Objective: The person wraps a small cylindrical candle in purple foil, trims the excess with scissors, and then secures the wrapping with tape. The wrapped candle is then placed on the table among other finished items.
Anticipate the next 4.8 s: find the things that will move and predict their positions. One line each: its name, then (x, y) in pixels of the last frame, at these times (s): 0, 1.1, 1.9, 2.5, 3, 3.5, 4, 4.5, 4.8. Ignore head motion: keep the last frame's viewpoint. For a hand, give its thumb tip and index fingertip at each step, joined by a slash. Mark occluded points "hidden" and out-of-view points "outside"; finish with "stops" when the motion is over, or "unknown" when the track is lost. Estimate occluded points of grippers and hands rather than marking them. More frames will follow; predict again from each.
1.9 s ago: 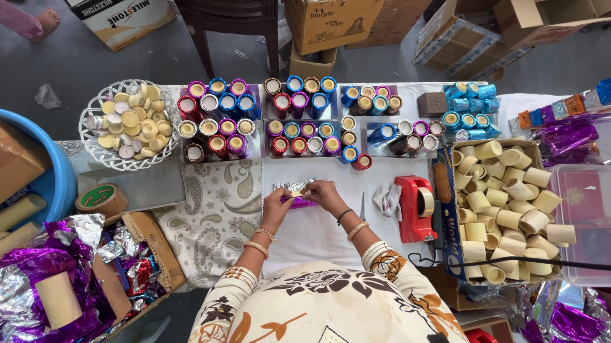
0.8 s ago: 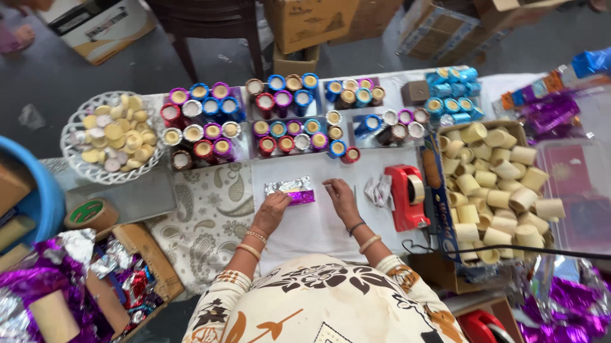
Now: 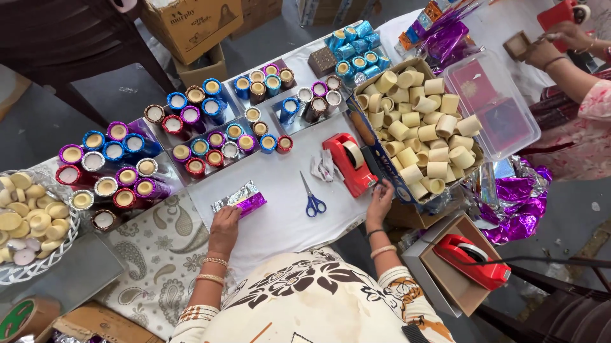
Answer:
right hand: (379, 186)/(384, 180) (376, 175)/(375, 174) (372, 183)/(372, 182) (374, 183)/(374, 183) (374, 183)/(373, 183) (371, 185)/(370, 186) (269, 204)/(271, 202) (239, 204)/(242, 202) (239, 206)/(240, 201)

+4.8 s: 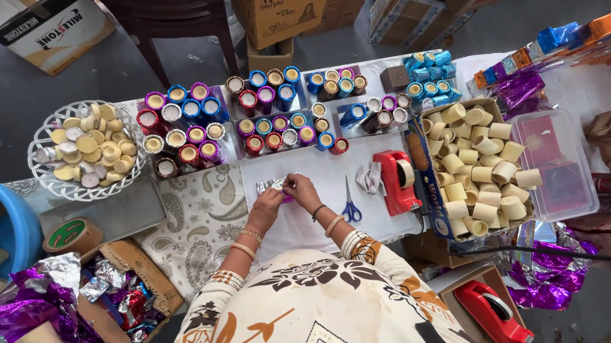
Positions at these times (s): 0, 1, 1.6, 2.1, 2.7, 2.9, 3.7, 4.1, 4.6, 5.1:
purple foil wrapper around a small cylinder: (280, 190) (281, 192) (279, 196) (279, 199) (282, 199) (281, 200) (286, 200) (285, 198) (288, 197) (290, 196)
left hand: (278, 201)/(283, 197) (277, 200)/(279, 197) (276, 187)/(274, 184) (276, 191)/(277, 189) (280, 200)/(276, 196) (279, 201)/(275, 197) (280, 201)/(281, 197) stops
right hand: (285, 189)/(287, 185) (289, 204)/(283, 192) (289, 202)/(284, 194) (288, 199)/(282, 181) (289, 200)/(284, 189) (289, 200)/(285, 192) (289, 200)/(288, 194) (289, 201)/(288, 187) (292, 200)/(290, 187) (347, 202)/(350, 198)

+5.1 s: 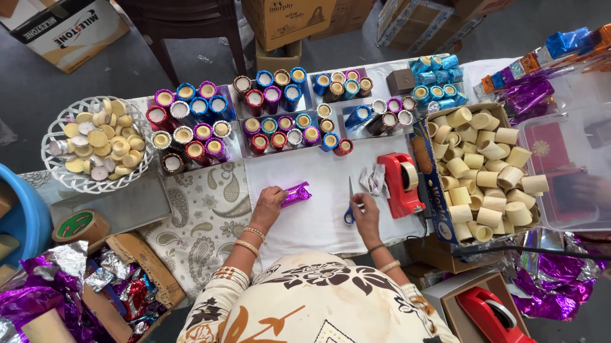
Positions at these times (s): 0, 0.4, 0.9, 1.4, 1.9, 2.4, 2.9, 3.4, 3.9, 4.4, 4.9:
right hand: (350, 202)/(354, 198) (416, 212)/(425, 211) (428, 206)/(428, 203) (416, 197)/(418, 195) (417, 198)/(415, 199) (417, 201)/(423, 200) (416, 207)/(421, 206) (416, 210)/(422, 210) stops

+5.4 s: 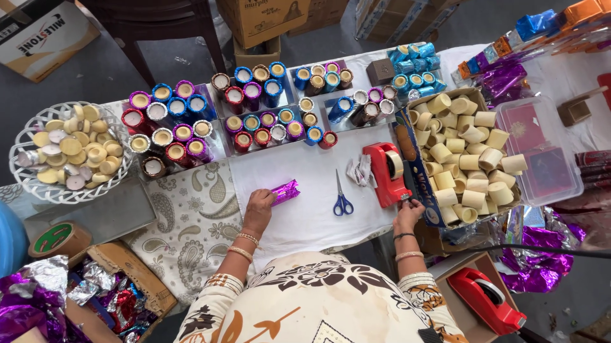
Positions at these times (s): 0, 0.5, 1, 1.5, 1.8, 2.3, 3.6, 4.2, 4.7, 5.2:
right hand: (406, 197)/(415, 198) (391, 208)/(396, 205) (287, 191)/(294, 183) (283, 189)/(287, 183) (282, 189)/(285, 185) (283, 193)/(289, 188) (288, 201)/(296, 190) (280, 203)/(281, 184) (280, 202)/(274, 187) (280, 202)/(279, 193)

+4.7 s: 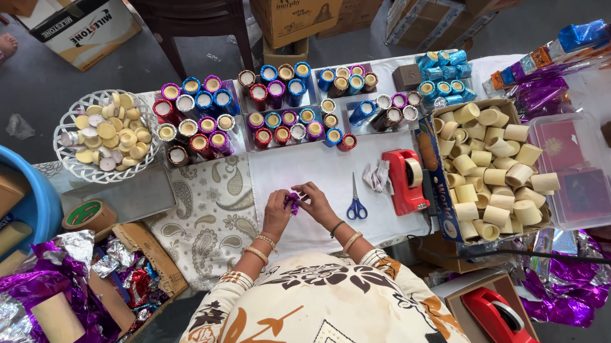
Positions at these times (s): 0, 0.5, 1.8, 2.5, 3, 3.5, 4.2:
left hand: (291, 201)/(289, 195) (290, 204)/(288, 194) (292, 212)/(293, 203) (288, 215)/(294, 205) (284, 203)/(290, 196) stops
right hand: (296, 202)/(292, 187) (297, 202)/(296, 193) (305, 215)/(294, 205) (306, 198)/(301, 190) (301, 188)/(298, 185) (306, 194)/(304, 190) (302, 198)/(305, 196)

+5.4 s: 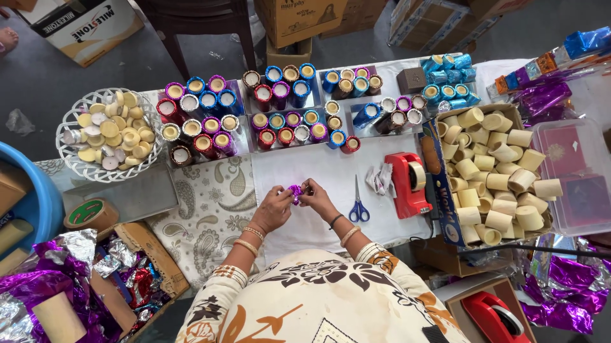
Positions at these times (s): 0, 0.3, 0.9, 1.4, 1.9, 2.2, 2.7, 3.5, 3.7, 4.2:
purple foil wrapper around a small cylinder: (295, 193) (295, 194) (297, 192) (298, 180) (296, 186) (294, 190) (294, 192) stops
left hand: (288, 207)/(294, 197) (290, 195)/(290, 190) (301, 203)/(303, 185) (290, 187)/(288, 173) (299, 196)/(294, 177) (296, 199)/(293, 179) (288, 196)/(290, 185) (290, 201)/(288, 190) (290, 201)/(292, 196) (293, 204)/(291, 199)
right hand: (298, 196)/(302, 190) (298, 197)/(302, 190) (300, 194)/(305, 189) (315, 195)/(314, 180) (307, 194)/(305, 182) (303, 197)/(301, 185) (297, 199)/(298, 187) (292, 197)/(298, 185) (293, 196)/(297, 186) (302, 201)/(297, 192)

